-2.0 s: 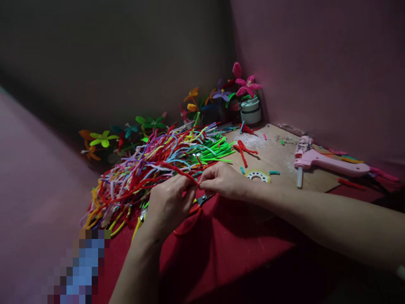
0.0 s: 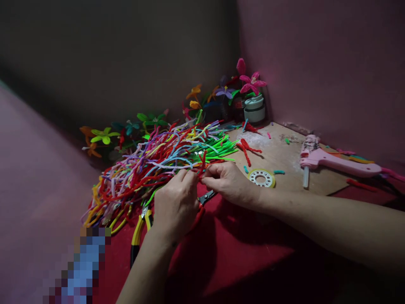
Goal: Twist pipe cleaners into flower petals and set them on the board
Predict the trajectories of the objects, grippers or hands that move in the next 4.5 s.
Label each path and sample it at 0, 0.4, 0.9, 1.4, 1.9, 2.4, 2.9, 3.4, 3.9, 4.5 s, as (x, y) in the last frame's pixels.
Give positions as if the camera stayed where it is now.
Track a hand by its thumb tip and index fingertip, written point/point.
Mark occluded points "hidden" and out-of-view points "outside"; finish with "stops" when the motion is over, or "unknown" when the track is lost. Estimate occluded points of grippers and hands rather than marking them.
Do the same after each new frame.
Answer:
red pipe cleaner: (202, 170) (197, 176) (199, 179) (200, 183) (201, 197) (200, 188) (198, 181) (198, 185) (201, 193) (199, 185)
left hand: (194, 183)/(197, 187) (196, 183)/(194, 192) (195, 182)/(196, 191) (199, 179)/(203, 184) (194, 175)/(196, 175) (192, 172)/(194, 174) (197, 171)/(197, 177) (197, 171)/(195, 175) (199, 172)/(199, 181) (198, 173)/(193, 186)
right hand: (205, 180)/(207, 187) (200, 180)/(194, 177) (202, 184)/(200, 190) (204, 183)/(202, 187) (195, 187)/(201, 194) (197, 182)/(200, 192) (198, 185)/(202, 196) (199, 182)/(201, 194) (199, 191)/(202, 199) (203, 192)/(209, 202)

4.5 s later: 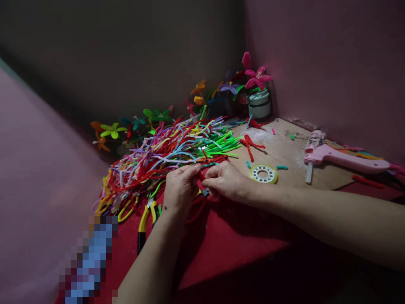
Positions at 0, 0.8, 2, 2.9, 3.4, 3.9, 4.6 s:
red pipe cleaner: (201, 178) (212, 160) (207, 159) (209, 164) (210, 163) stops
left hand: (200, 166)/(195, 179) (212, 177)/(218, 167) (206, 171)/(207, 170) (206, 175)/(207, 175) (208, 173)/(208, 174) (200, 168)/(198, 164) (204, 174)/(206, 179)
right hand: (205, 185)/(210, 194) (213, 156)/(215, 156) (209, 169)/(208, 169) (205, 169)/(206, 175) (206, 169)/(208, 172) (207, 165)/(207, 167) (208, 165)/(212, 168)

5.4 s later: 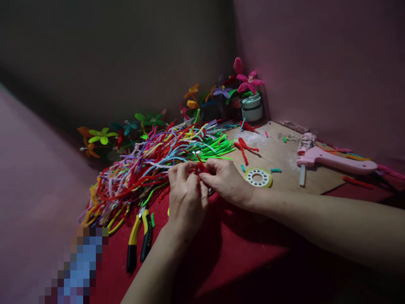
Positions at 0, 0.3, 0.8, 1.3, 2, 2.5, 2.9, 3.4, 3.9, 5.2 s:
red pipe cleaner: (201, 169) (200, 167) (201, 163) (200, 167) (199, 171) (201, 173) (200, 173) (202, 166) (202, 165) (203, 178)
left hand: (202, 180)/(205, 184) (204, 180)/(201, 176) (200, 178)/(199, 181) (202, 181)/(194, 168) (202, 186)/(199, 182) (208, 187)/(207, 170) (207, 184)/(204, 177) (204, 174)/(201, 179) unknown
right hand: (202, 175)/(206, 179) (201, 170)/(205, 173) (201, 167)/(202, 168) (198, 173)/(196, 175) (200, 172)/(203, 175) (200, 176)/(203, 179) (200, 176)/(204, 178) (200, 172)/(206, 174) (201, 170)/(206, 172) (199, 167)/(203, 173)

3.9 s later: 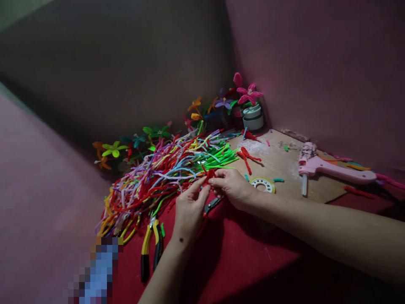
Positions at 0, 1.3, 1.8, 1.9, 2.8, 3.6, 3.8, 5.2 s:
red pipe cleaner: (209, 177) (210, 190) (209, 185) (209, 185) (205, 183) (200, 181) stops
right hand: (208, 182)/(213, 183) (206, 180)/(209, 185) (208, 174)/(212, 179) (207, 175)/(211, 180) (205, 192)/(202, 189) (203, 183)/(208, 183) (204, 184)/(208, 185) (205, 187)/(207, 189)

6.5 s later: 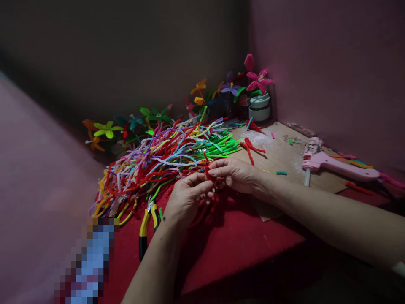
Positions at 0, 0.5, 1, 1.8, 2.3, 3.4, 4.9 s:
red pipe cleaner: (209, 175) (210, 176) (207, 176) (207, 172) (208, 173) (206, 188) (205, 172)
left hand: (214, 183)/(212, 182) (214, 189)/(213, 184) (217, 186)/(213, 191) (206, 179)/(205, 182) (209, 178)/(209, 178) (205, 176)/(204, 180) (211, 181)/(205, 187)
right hand: (210, 175)/(210, 171) (209, 172)/(214, 176) (209, 178)/(210, 179) (208, 177)/(213, 182) (210, 182)/(213, 186) (210, 186)/(212, 193) (208, 179)/(209, 181)

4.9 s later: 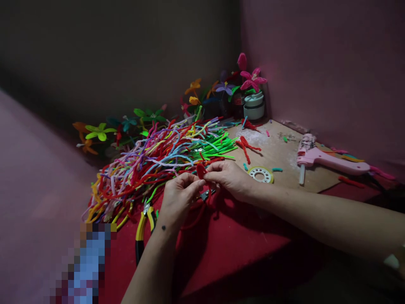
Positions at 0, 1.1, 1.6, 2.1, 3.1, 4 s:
red pipe cleaner: (201, 171) (209, 179) (206, 180) (206, 173) (203, 181) (206, 170)
left hand: (207, 180)/(202, 186) (217, 187)/(208, 196) (214, 187)/(204, 195) (213, 186)/(206, 194) (204, 193)/(196, 200) (204, 180)/(203, 187)
right hand: (204, 178)/(205, 181) (203, 167)/(210, 175) (203, 173)/(208, 174) (200, 178)/(205, 183) (203, 169)/(205, 172) (201, 176)/(207, 182)

